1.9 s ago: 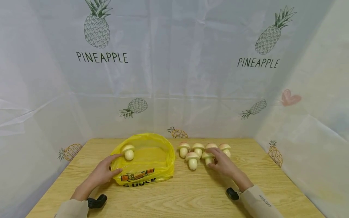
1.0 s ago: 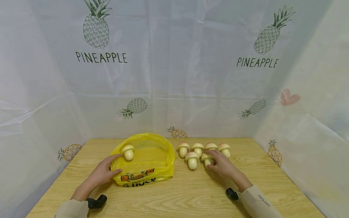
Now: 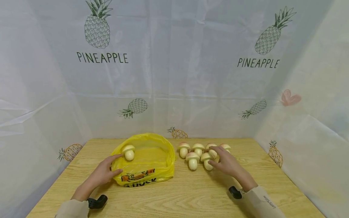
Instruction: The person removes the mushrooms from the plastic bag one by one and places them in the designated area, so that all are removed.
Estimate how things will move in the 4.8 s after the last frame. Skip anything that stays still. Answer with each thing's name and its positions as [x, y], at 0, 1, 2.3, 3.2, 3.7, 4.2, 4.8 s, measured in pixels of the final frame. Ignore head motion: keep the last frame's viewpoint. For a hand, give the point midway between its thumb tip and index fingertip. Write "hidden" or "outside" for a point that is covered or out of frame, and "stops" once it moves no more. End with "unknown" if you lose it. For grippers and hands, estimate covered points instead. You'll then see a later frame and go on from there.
cream toy mushroom with pinkish cap: [129, 153] [129, 153] [129, 153] [128, 152] [128, 153] [129, 154] [134, 157]
right hand: [210, 156] [191, 156] [139, 150] [127, 154] [125, 155] [126, 156] [131, 159]

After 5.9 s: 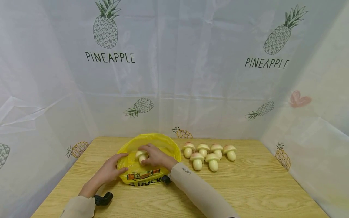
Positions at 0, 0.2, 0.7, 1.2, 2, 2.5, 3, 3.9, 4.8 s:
cream toy mushroom with pinkish cap: [142, 157] [142, 157] [142, 155] [145, 153] [160, 151] [177, 149] [191, 151] [221, 153] [229, 159]
right hand: [138, 158] [138, 158] [138, 156] [141, 155] [156, 153] [173, 151] [189, 152] [222, 154] [229, 159]

